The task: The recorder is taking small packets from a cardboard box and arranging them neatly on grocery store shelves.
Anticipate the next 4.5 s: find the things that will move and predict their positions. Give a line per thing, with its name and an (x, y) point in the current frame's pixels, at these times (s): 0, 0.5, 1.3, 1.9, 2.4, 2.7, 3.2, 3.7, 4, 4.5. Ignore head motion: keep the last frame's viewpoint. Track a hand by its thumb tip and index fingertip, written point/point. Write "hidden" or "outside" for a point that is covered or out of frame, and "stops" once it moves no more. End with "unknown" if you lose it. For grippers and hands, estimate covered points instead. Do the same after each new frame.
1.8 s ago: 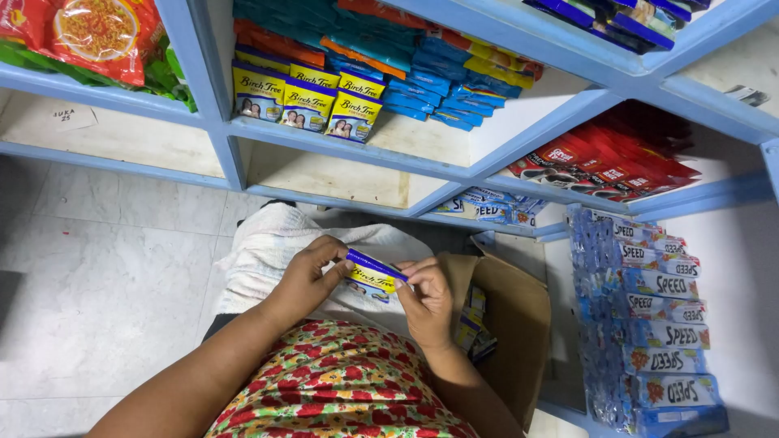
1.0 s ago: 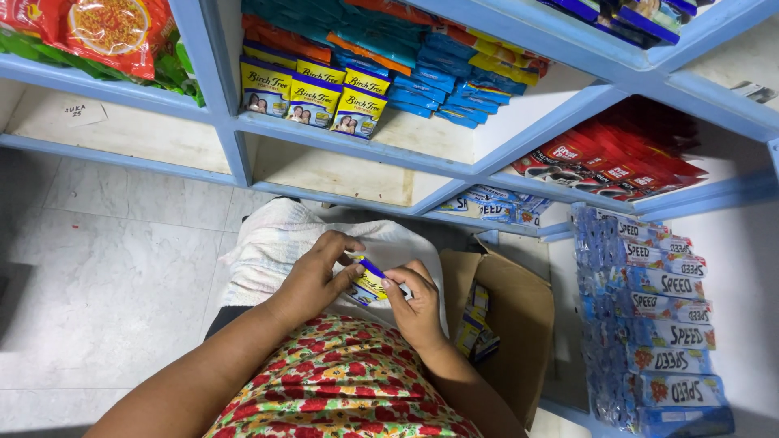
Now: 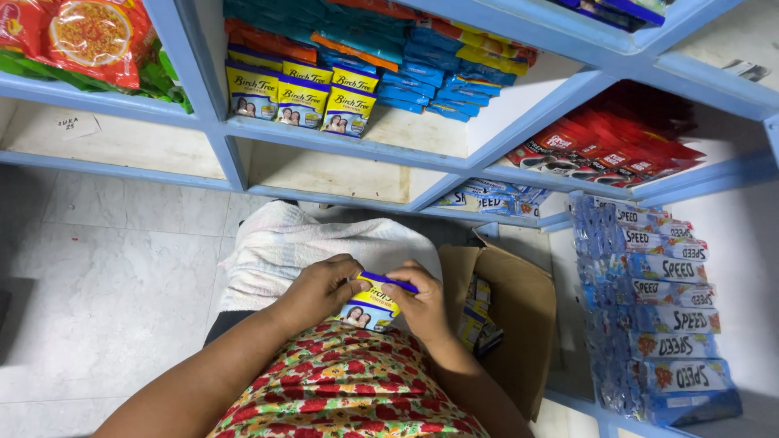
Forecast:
yellow Birch Tree milk packet: (374, 303) (372, 281) (378, 247) (404, 133) (393, 116) (375, 126) (381, 118) (392, 83) stops
left hand: (363, 286)/(360, 280) (354, 263)/(351, 270) (354, 246)/(352, 237) (381, 123)/(383, 112) (379, 123)/(387, 97) (372, 156)/(382, 143) (308, 252)/(318, 244) (309, 255)/(322, 247) (331, 261)/(346, 256) (361, 270)/(373, 267)
right hand: (384, 288)/(386, 281) (379, 291)/(378, 265) (383, 263)/(389, 258) (401, 147)/(404, 143) (388, 128)/(389, 126) (384, 129)/(389, 128) (384, 130)/(400, 124) (520, 281)/(523, 276) (461, 339)/(465, 340) (461, 332)/(460, 332)

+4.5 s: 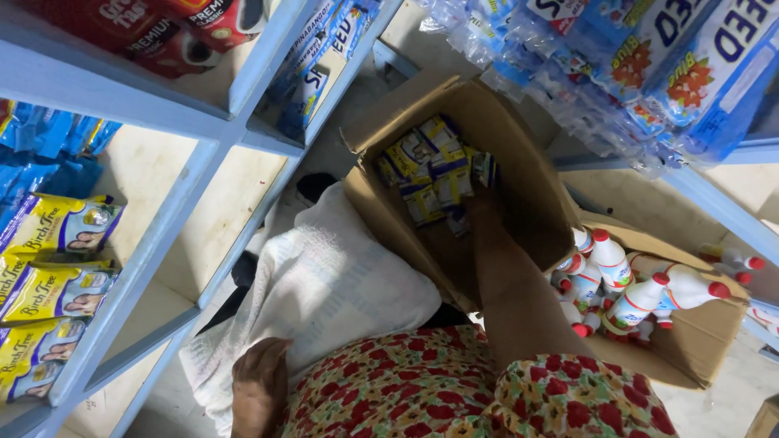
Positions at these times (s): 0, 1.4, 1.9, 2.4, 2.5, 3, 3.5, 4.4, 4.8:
yellow Birch Tree milk packet: (460, 220) (290, 334) (302, 291) (286, 299) (281, 323) (238, 348) (245, 356) (240, 383) (246, 386)
left hand: (282, 356)/(286, 341) (281, 365)/(276, 339) (286, 325)/(259, 296) (276, 326)/(243, 296) (263, 346)/(225, 311) (228, 363)/(223, 345) (257, 382)/(247, 350) (252, 422)/(232, 375) (231, 407)/(223, 379)
right hand: (463, 188)/(466, 181) (324, 327)/(312, 293) (325, 277)/(317, 259) (305, 293)/(282, 264) (301, 307)/(264, 290) (258, 358)/(238, 329) (237, 363)/(218, 333) (240, 386)/(225, 360) (258, 385)/(239, 372)

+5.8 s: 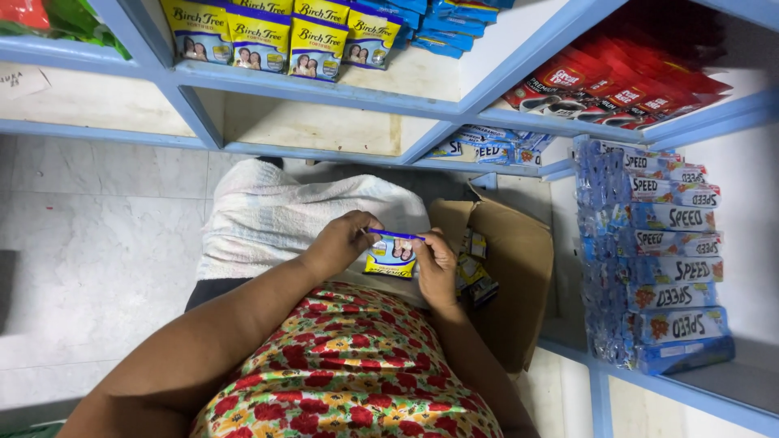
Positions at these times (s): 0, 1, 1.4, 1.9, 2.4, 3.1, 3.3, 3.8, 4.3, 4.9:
yellow Birch Tree milk packet: (392, 253) (396, 211) (383, 169) (380, 81) (372, 68) (378, 65) stops
left hand: (375, 240)/(378, 230) (372, 232)/(373, 205) (358, 190)/(359, 172) (349, 108)/(342, 88) (348, 122)/(347, 77) (281, 204)/(291, 182) (283, 199)/(295, 184) (298, 233)/(310, 222) (326, 229)/(339, 225) (329, 241)/(340, 237)
right hand: (413, 242)/(411, 243) (395, 231)/(399, 215) (385, 192)/(389, 178) (382, 106)/(385, 87) (369, 100)/(374, 92) (400, 127)/(412, 108) (444, 200)/(448, 192) (454, 308)/(458, 302) (425, 255)/(428, 255) (447, 254)/(454, 254)

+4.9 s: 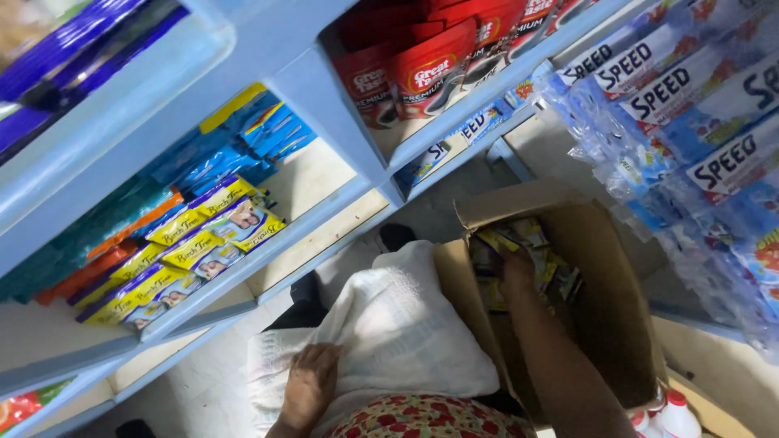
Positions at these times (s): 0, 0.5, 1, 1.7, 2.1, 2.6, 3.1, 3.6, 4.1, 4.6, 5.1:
yellow Birch Tree milk packet: (502, 243) (442, 303) (312, 392) (310, 388) (312, 422) outside (353, 389) (369, 385) (360, 376) (324, 307) (269, 187)
left hand: (332, 361)/(340, 349) (330, 372)/(335, 363) (303, 395)/(303, 364) (277, 437)/(269, 408) outside/(295, 428) outside/(309, 422) (333, 409)/(338, 381) (347, 425)/(351, 390) (330, 390)/(329, 360) (291, 320)/(283, 303) (236, 203)/(233, 188)
right hand: (487, 256)/(499, 247) (457, 328)/(452, 307) (335, 417)/(322, 401) (328, 404)/(327, 404) (325, 429)/(323, 431) (327, 424)/(323, 412) (354, 358)/(358, 360) (390, 403)/(378, 366) (379, 384)/(369, 362) (351, 303)/(349, 291) (295, 182)/(287, 168)

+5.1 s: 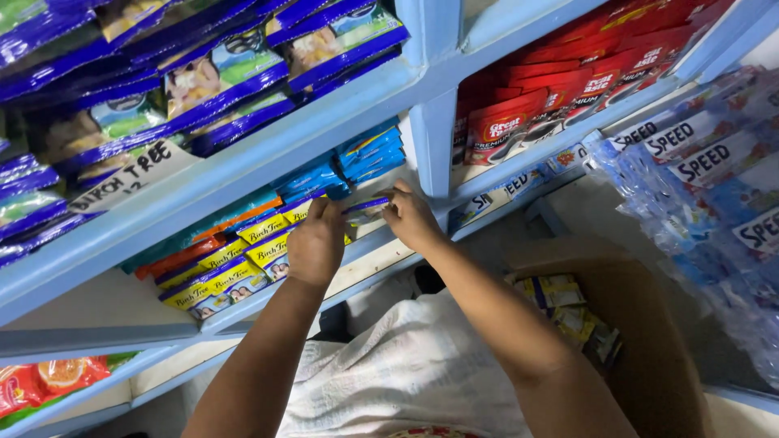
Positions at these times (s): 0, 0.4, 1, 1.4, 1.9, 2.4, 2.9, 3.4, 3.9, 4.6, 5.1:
yellow Birch Tree milk packet: (366, 212) (359, 209) (357, 211) (374, 184) stops
yellow Birch Tree milk packet: hidden hidden hidden hidden hidden hidden (563, 291) (426, 342) (384, 406) (404, 374) (408, 369)
left hand: (341, 221)/(341, 209) (331, 213)/(334, 198) (343, 279)/(352, 262) (349, 369)/(357, 358) (407, 381)/(421, 366) (416, 377)/(427, 364) (422, 379)/(433, 366) (390, 376)/(399, 354) (367, 399)/(371, 366) (392, 396)/(399, 370) (383, 395)/(378, 379)
right hand: (384, 211)/(379, 199) (374, 205)/(377, 195) (363, 222)/(375, 194) (380, 243)/(390, 206) (596, 332)/(589, 333) (575, 324)/(578, 312) (591, 309)/(590, 305) (471, 379)/(471, 380) outside/(425, 435) (429, 390)/(426, 385) (431, 374)/(429, 372)

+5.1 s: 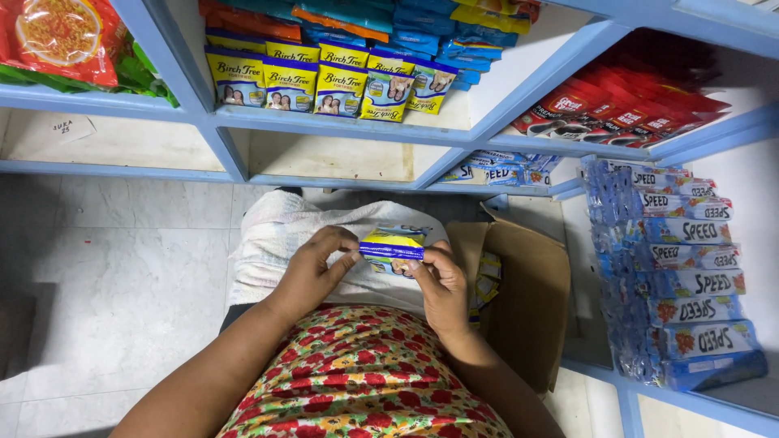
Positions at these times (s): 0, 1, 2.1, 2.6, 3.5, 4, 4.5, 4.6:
yellow Birch Tree milk packet: (392, 251) (387, 275) (378, 282) (392, 266) (383, 257) (392, 266) (390, 286) (389, 291)
left hand: (360, 261)/(359, 248) (372, 279)/(370, 271) (361, 271)/(362, 265) (378, 270)/(378, 250) (370, 255)/(373, 247) (375, 264)/(375, 250) (377, 273)/(375, 260) (377, 274)/(378, 259)
right hand: (410, 263)/(409, 261) (400, 269)/(405, 263) (373, 298)/(378, 276) (399, 261)/(392, 251) (381, 276)/(384, 253) (405, 264)/(403, 253) (399, 285)/(396, 276) (396, 289)/(394, 280)

